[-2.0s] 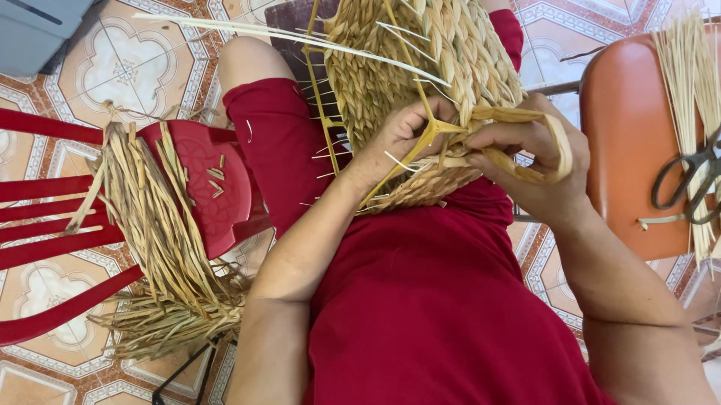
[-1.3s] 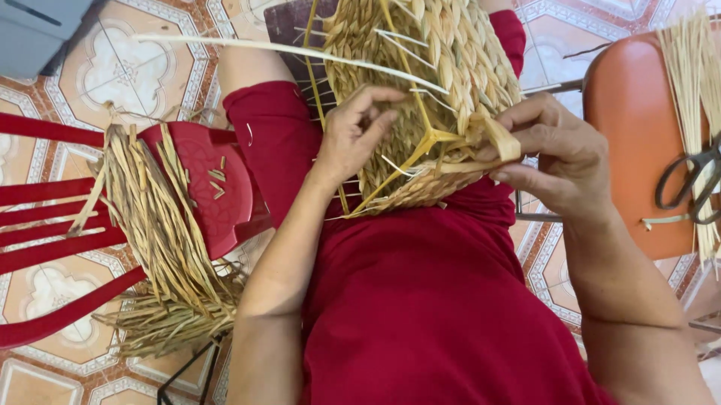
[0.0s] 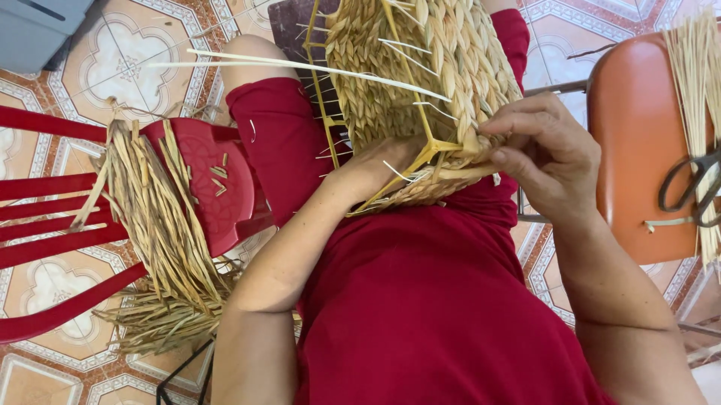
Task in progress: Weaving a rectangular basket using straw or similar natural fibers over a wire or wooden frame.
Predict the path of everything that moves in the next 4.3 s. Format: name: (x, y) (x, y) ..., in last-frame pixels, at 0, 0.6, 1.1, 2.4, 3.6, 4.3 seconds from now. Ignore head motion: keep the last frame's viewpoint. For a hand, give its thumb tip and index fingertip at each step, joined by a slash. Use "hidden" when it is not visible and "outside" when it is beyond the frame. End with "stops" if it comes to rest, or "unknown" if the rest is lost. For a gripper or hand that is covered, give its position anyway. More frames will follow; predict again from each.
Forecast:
woven straw basket with yellow wire frame: (415, 96) (415, 96) (414, 90) (367, 97) stops
left hand: (418, 161)/(427, 147) (385, 160)/(392, 147) (366, 219)/(367, 198) (255, 111)/(250, 94) (67, 196)/(54, 186) (157, 225)/(152, 226)
right hand: (490, 151)/(493, 127) (503, 143)/(509, 122) (518, 123)/(516, 89) (482, 123)/(489, 106) (533, 105)/(516, 107) (524, 117)/(516, 123)

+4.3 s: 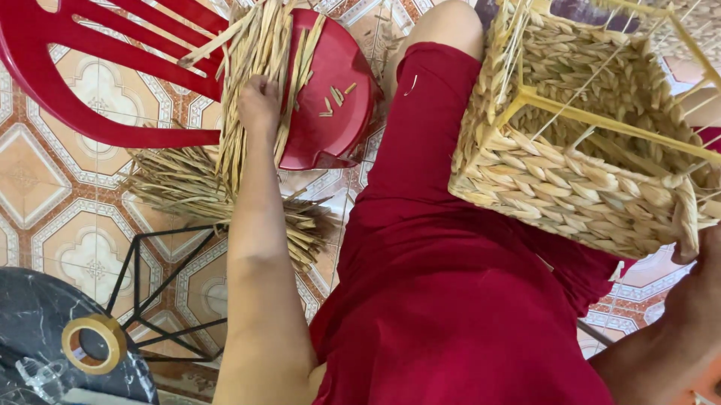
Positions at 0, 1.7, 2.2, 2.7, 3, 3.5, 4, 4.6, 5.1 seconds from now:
woven straw basket with yellow wire frame: (591, 124) (591, 124) (591, 124) (604, 116) (598, 116) (604, 117) (594, 113) (580, 116) (583, 113)
long dried straw strand: hidden (597, 225) outside outside outside outside outside outside outside
left hand: (271, 85)/(265, 83) (548, 234)/(554, 217) (667, 252)/(716, 241) (670, 238)/outside (638, 219)/(686, 222) (658, 184)/(705, 160) (658, 168)/(646, 167) (562, 161)/(550, 156) (550, 217)/(545, 208)
right hand: (701, 240)/(687, 239) (631, 268)/(640, 226) unknown

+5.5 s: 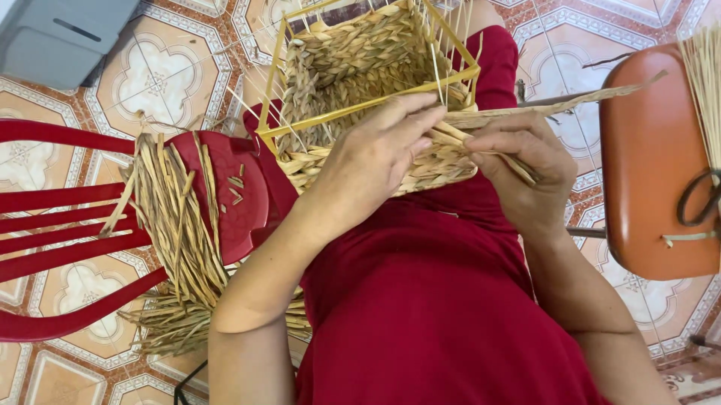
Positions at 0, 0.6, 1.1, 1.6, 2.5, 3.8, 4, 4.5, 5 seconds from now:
long dried straw strand: (484, 116) (460, 122) (461, 151) (461, 151) (495, 114) (570, 87) (558, 138) (441, 129) (410, 90)
left hand: (430, 140)/(442, 108) (426, 126)/(433, 115) (445, 113)/(457, 102) (459, 104)/(469, 87) (469, 126)/(468, 112) (470, 146)/(459, 136) (467, 143)/(451, 125) (463, 130)/(450, 113) (451, 109)/(449, 104)
right hand: (473, 151)/(476, 142) (449, 130)/(450, 106) (485, 117)/(506, 87) (499, 115)/(521, 112) (525, 99)/(531, 96) (497, 92)/(507, 80) (467, 96)/(483, 86) (479, 96)/(491, 77) (497, 99)/(487, 84)

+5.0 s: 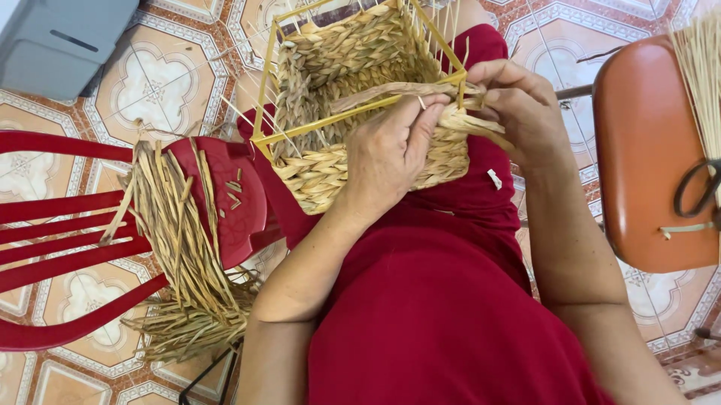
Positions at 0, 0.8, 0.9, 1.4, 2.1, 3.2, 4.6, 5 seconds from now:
woven straw basket with yellow wire frame: (363, 99) (368, 93) (366, 91) (361, 98) (365, 98) (315, 102) (374, 88) (364, 85)
long dried straw strand: (400, 90) (454, 73) (449, 77) (455, 75) (546, 75) (438, 64) (312, 192) (311, 192)
left hand: (440, 107)/(438, 103) (387, 118)/(367, 85) (390, 132)/(377, 115) (433, 142)/(403, 117) (417, 127)/(409, 109) (345, 52)/(323, 61) (273, 126)/(272, 118) (270, 114)/(264, 107)
right hand: (487, 96)/(477, 81) (504, 64)/(498, 69) (507, 65)/(498, 66) (493, 72)/(483, 77) (600, 72)/(580, 66) (518, 57)/(511, 43) (315, 118)/(299, 92) (282, 130)/(280, 125)

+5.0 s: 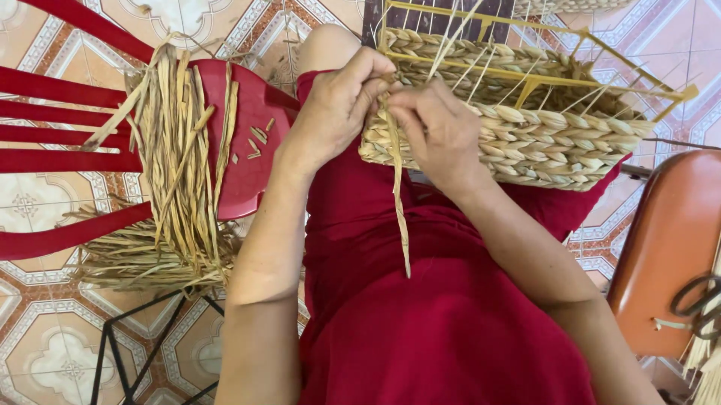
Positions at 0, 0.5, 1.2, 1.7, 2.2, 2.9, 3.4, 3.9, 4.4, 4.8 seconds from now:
woven straw basket with yellow wire frame: (513, 99) (510, 104) (504, 105) (467, 103) (469, 107) (482, 101) (506, 98) (522, 98) stops
long dried straw strand: (398, 186) (398, 187) (400, 182) (403, 172) (403, 172) (403, 172) (403, 172) (414, 184) stops
long dried straw strand: hidden hidden hidden hidden hidden (184, 110) (448, 163) (493, 156) (538, 150) (535, 148)
left hand: (389, 83)/(386, 73) (402, 99)/(415, 79) (377, 81)/(374, 73) (282, 96)/(278, 82) (222, 147)/(205, 141) (190, 123)/(179, 115) (411, 187)/(408, 158) (406, 89)/(406, 68) (403, 99)/(400, 91) (397, 107)/(393, 98)
right hand: (392, 106)/(397, 101) (414, 105)/(427, 92) (425, 100)/(433, 99) (443, 105)/(435, 94) (487, 126)/(482, 120) (475, 133)/(470, 131) (504, 147)/(492, 143) unknown

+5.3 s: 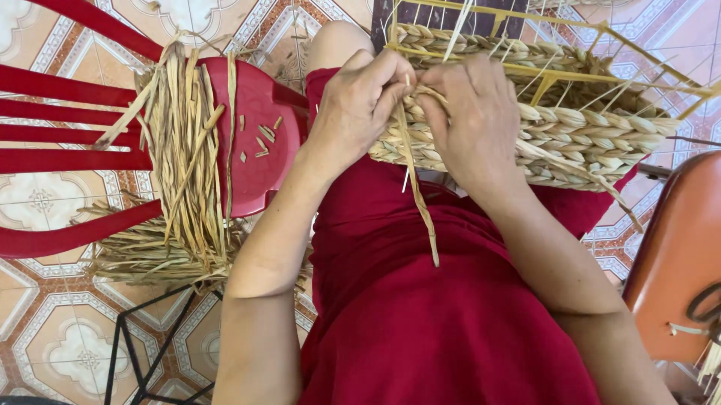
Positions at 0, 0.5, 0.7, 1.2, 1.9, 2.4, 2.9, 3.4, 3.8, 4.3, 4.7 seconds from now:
woven straw basket with yellow wire frame: (524, 101) (536, 103) (541, 103) (537, 102) (542, 105) (541, 100) (545, 102) (546, 104) (544, 105) (543, 103) (550, 101)
long dried straw strand: (415, 186) (460, 131) (458, 130) (455, 187) (463, 180) (456, 161) (489, 103) (475, 145) (465, 174) (470, 167) (462, 168)
long dried straw strand: (530, 150) (476, 121) (505, 115) (470, 210) (497, 209) (478, 181) (636, 130) (559, 59) (617, 105) (563, 131) (590, 140)
left hand: (411, 87)/(402, 81) (432, 99)/(438, 88) (432, 91)/(428, 85) (426, 81)/(421, 76) (442, 76)/(447, 83) (413, 84)/(416, 61) (462, 100)/(454, 91) (453, 100)/(447, 90) (459, 96)/(455, 91) (473, 88)/(475, 92) (462, 103)/(466, 74)
right hand: (425, 102)/(434, 88) (479, 113)/(471, 103) (477, 95)/(470, 59) (435, 116)/(437, 110) (491, 128)/(507, 116) (472, 148)/(491, 139) (508, 106)/(515, 100) (475, 100)/(481, 90) (476, 128)/(487, 118) (523, 137)/(541, 133) (478, 177)/(464, 162)

